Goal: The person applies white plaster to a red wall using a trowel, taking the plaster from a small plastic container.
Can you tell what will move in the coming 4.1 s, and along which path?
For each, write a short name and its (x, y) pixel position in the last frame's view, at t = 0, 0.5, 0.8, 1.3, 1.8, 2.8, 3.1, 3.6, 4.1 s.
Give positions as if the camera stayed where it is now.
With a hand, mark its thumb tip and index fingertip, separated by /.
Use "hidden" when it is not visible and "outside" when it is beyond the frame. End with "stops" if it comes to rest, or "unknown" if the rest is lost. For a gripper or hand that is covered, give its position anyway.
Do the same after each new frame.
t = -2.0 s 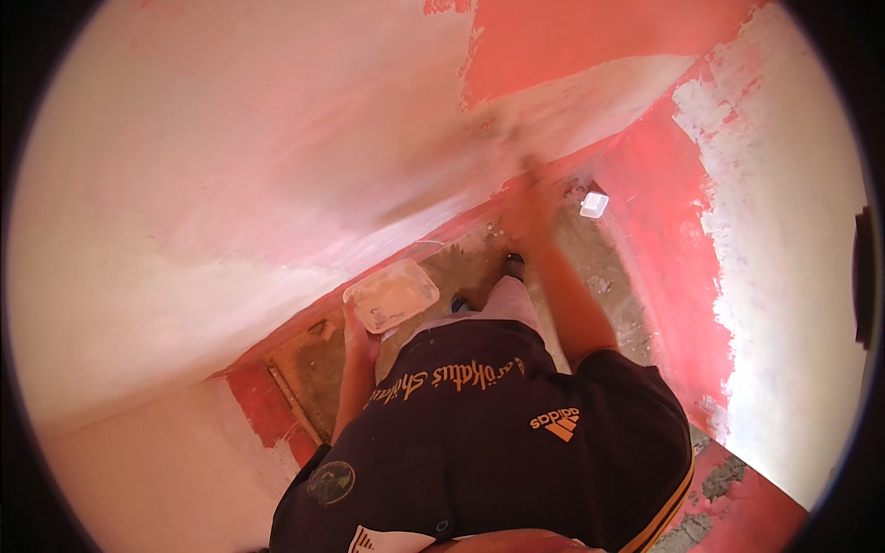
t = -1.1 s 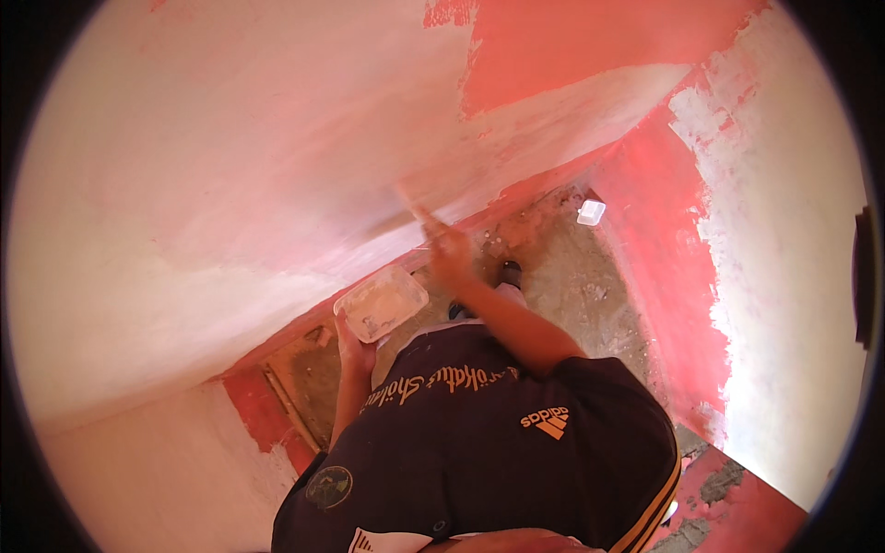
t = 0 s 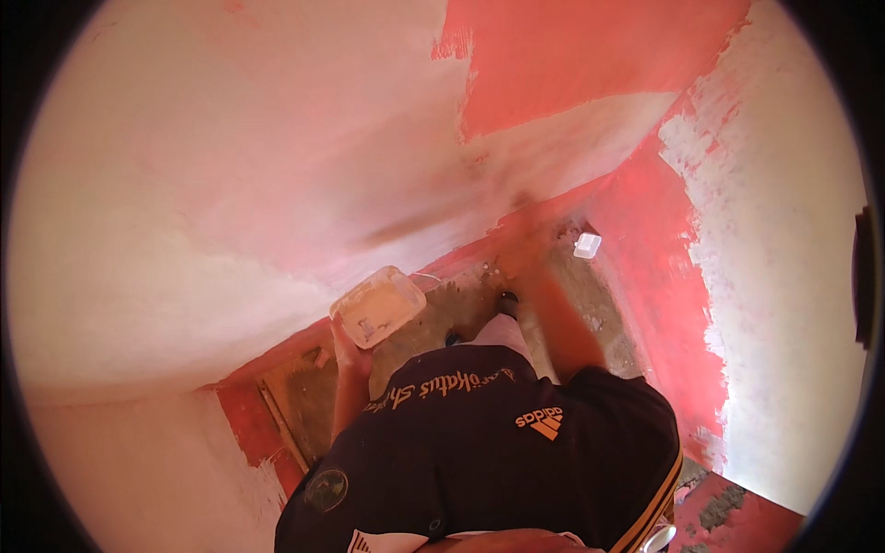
flat plastering scraper: (517, 194) (476, 190) (541, 135) (575, 116) (585, 122) (499, 183) (389, 216) (382, 248) (555, 240)
clear rectangular plastic plaster container: (378, 307) (377, 314) (376, 317) (377, 320) (372, 318) (372, 332) (371, 332) (373, 336) (415, 304)
left hand: (336, 312)/(356, 302) (337, 320)/(356, 305) (336, 322)/(356, 309) (338, 327)/(357, 313) (337, 323)/(353, 310) (336, 338)/(354, 326) (336, 343)/(353, 332) (340, 345)/(356, 336) (370, 304)/(387, 291)
right hand: (526, 195)/(519, 200) (502, 192)/(498, 179) (536, 155)/(533, 142) (565, 139)/(558, 134) (576, 142)/(573, 132) (463, 210)/(462, 188) (409, 237)/(405, 219) (407, 256)/(397, 240) (575, 248)/(576, 237)

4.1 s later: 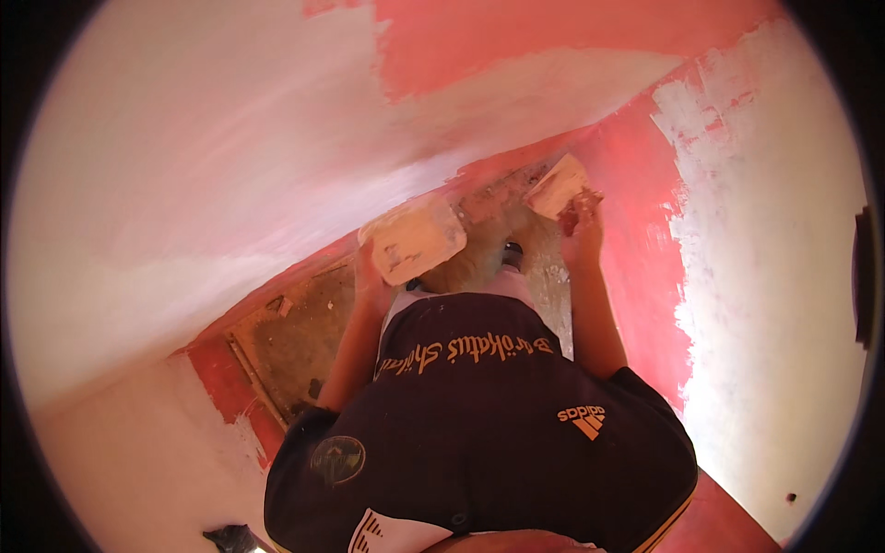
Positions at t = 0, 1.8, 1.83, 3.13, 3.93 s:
flat plastering scraper: (560, 189) (524, 130) (557, 126) (614, 137) (654, 141)
clear rectangular plastic plaster container: (413, 241) (488, 224) (485, 226) (466, 232) (470, 232)
left hand: (367, 239)/(383, 227) (464, 226)/(468, 220) (461, 227)/(465, 222) (442, 233)/(448, 226) (447, 231)/(452, 224)
right hand: (580, 199)/(580, 189) (546, 150)/(548, 130) (561, 145)/(563, 128) (614, 152)/(603, 154) (653, 145)/(647, 145)

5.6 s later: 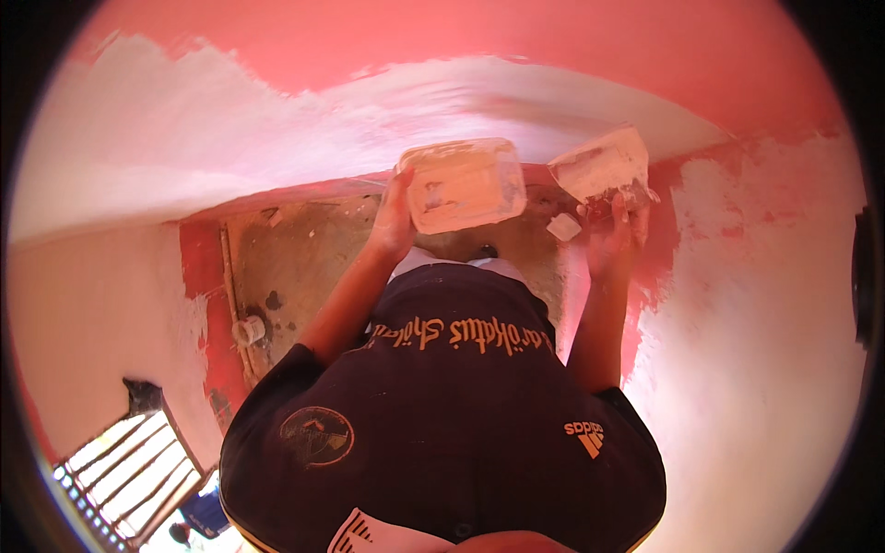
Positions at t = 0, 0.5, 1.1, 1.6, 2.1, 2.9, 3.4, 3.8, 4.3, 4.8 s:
flat plastering scraper: (603, 169) (452, 181) (356, 185) (346, 207) (329, 202) (345, 190) (341, 191) (347, 196) (357, 200) (372, 170)
clear rectangular plastic plaster container: (462, 185) (443, 205) (375, 212) (374, 210) (354, 213) (344, 197) (340, 191) (344, 189) (353, 186) (330, 181)
left hand: (408, 169)/(428, 160) (393, 172)/(417, 157) (328, 173)/(364, 164) (324, 172)/(357, 161) (308, 174)/(342, 158) (306, 157)/(335, 152) (301, 155)/(318, 148) (309, 151)/(319, 150) (313, 153)/(322, 135) (303, 167)/(300, 142)
right hand: (616, 204)/(619, 185) (494, 215)/(464, 190) (373, 186)/(356, 172) (355, 210)/(341, 198) (341, 207)/(332, 196) (354, 197)/(348, 178) (346, 191)/(340, 166) (341, 190)/(344, 164) (348, 191)/(351, 166) (380, 167)/(375, 140)

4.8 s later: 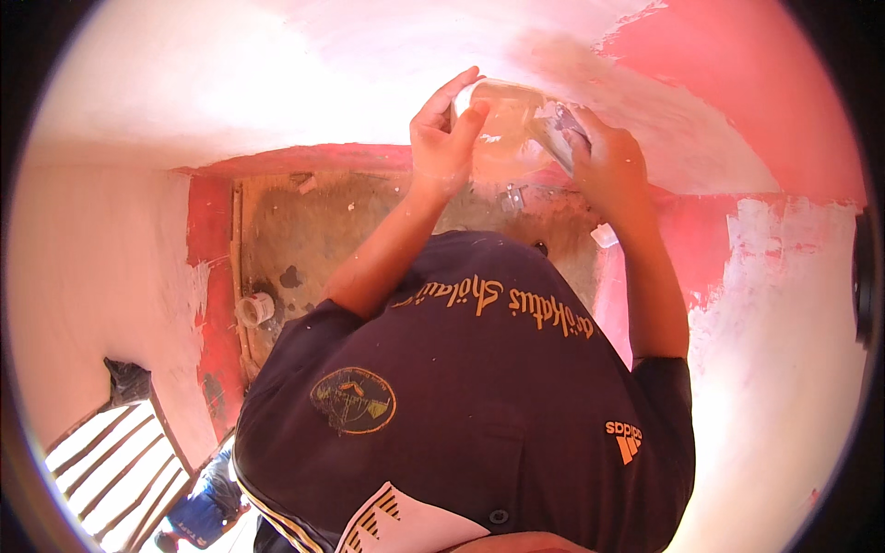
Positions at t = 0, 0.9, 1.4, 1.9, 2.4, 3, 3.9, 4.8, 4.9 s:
flat plastering scraper: (556, 135) (507, 166) (552, 184) (756, 239) (789, 191) (780, 177) (739, 142) (738, 159) (782, 183)
clear rectangular plastic plaster container: (509, 131) (493, 134) (512, 127) (506, 169) (529, 170) (557, 166) (553, 164) (563, 167) (569, 166)
left hand: (480, 105)/(472, 75) (461, 110)/(430, 71) (484, 123)/(461, 83) (469, 148)/(465, 128) (501, 153)/(489, 136) (537, 151)/(520, 129) (522, 143)/(517, 124) (533, 148)/(520, 129) (539, 151)/(528, 126)
right hand: (573, 135)/(567, 106) (515, 149)/(510, 122) (579, 169)/(572, 157) (756, 249)/(756, 244) (784, 194)/(782, 190) (773, 183)/(777, 175) (760, 169)/(756, 161) (755, 170)/(752, 164) (770, 179)/(767, 172)

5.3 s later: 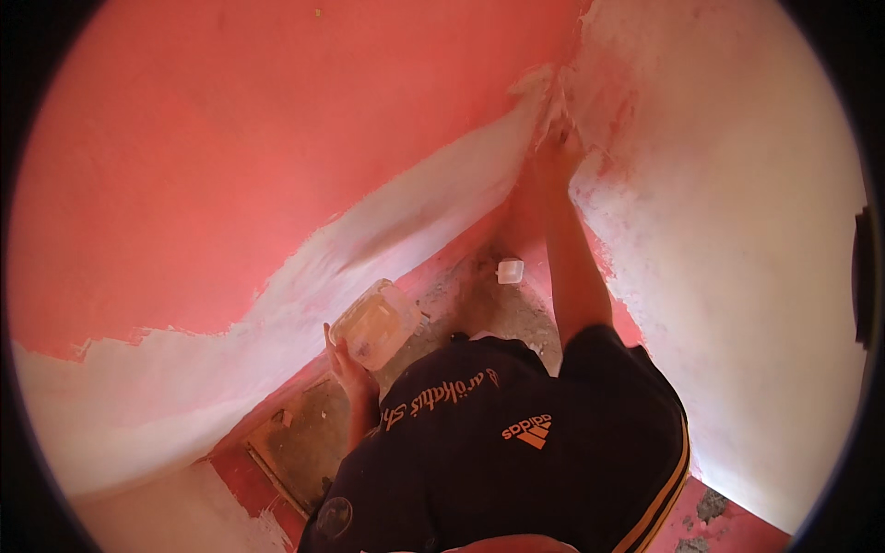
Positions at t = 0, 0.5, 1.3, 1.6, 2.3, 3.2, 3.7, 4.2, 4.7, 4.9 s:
flat plastering scraper: (557, 108) (546, 92) (552, 113) (440, 163) (540, 100) (531, 137) (472, 207) (345, 294) (385, 266) (381, 287)
clear rectangular plastic plaster container: (375, 325) (377, 326) (373, 332) (373, 334) (372, 331) (374, 336) (368, 350) (328, 385) (306, 417) (300, 415)
left hand: (343, 343)/(329, 325) (341, 340)/(329, 324) (338, 348)/(329, 334) (339, 350)/(328, 336) (339, 349)/(326, 334) (339, 354)/(330, 341) (334, 363)/(332, 350) (300, 401)/(299, 389) (274, 426)/(282, 414) (270, 425)/(278, 413)
right hand: (532, 122)/(525, 114) (532, 108)/(523, 113) (542, 133)/(537, 122) (480, 172)/(472, 169) (523, 131)/(517, 131) (520, 166)/(516, 155) (471, 213)/(469, 196) (367, 305)/(365, 288) (382, 280)/(386, 270) (388, 299)/(390, 287)

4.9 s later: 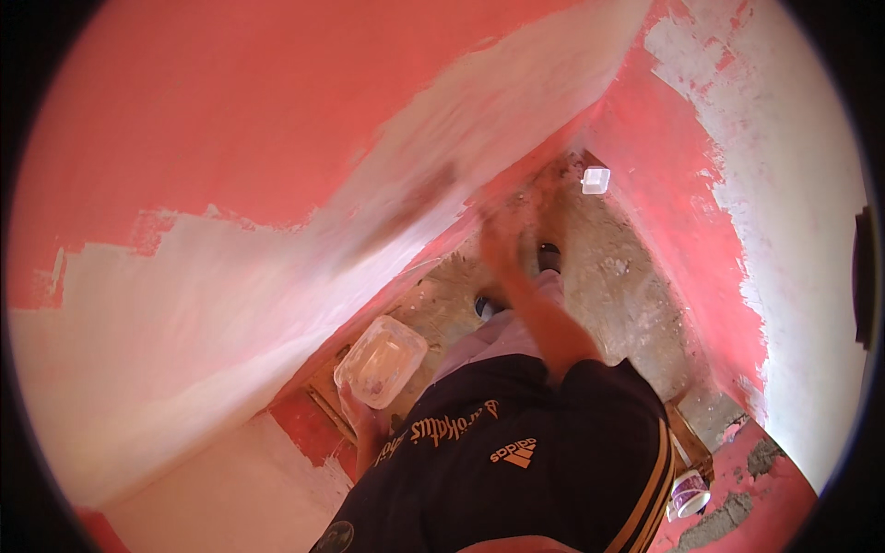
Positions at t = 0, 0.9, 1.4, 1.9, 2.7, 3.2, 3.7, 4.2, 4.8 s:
flat plastering scraper: (477, 191) (514, 230) (581, 274) (631, 374) (588, 379) (602, 363) (614, 361) (621, 326) (618, 347)
clear rectangular plastic plaster container: (380, 362) (417, 311) (484, 336) (614, 362) (584, 379) (599, 369) (600, 347) (603, 371) (596, 360)
left hand: (343, 382)/(352, 363) (376, 336)/(379, 308) (423, 376)/(434, 319) (557, 395)/(542, 326) (533, 405)/(503, 349) (551, 390)/(529, 334) (557, 370)/(526, 321) (570, 403)/(510, 351) (555, 391)/(504, 349)
right hand: (489, 205)/(488, 190) (547, 241)/(546, 229) (625, 288)/(620, 266) (671, 366)/(655, 357) (604, 378)/(593, 364) (612, 367)/(583, 343) (624, 366)/(596, 340) (643, 316)/(624, 300) (635, 342)/(613, 330)

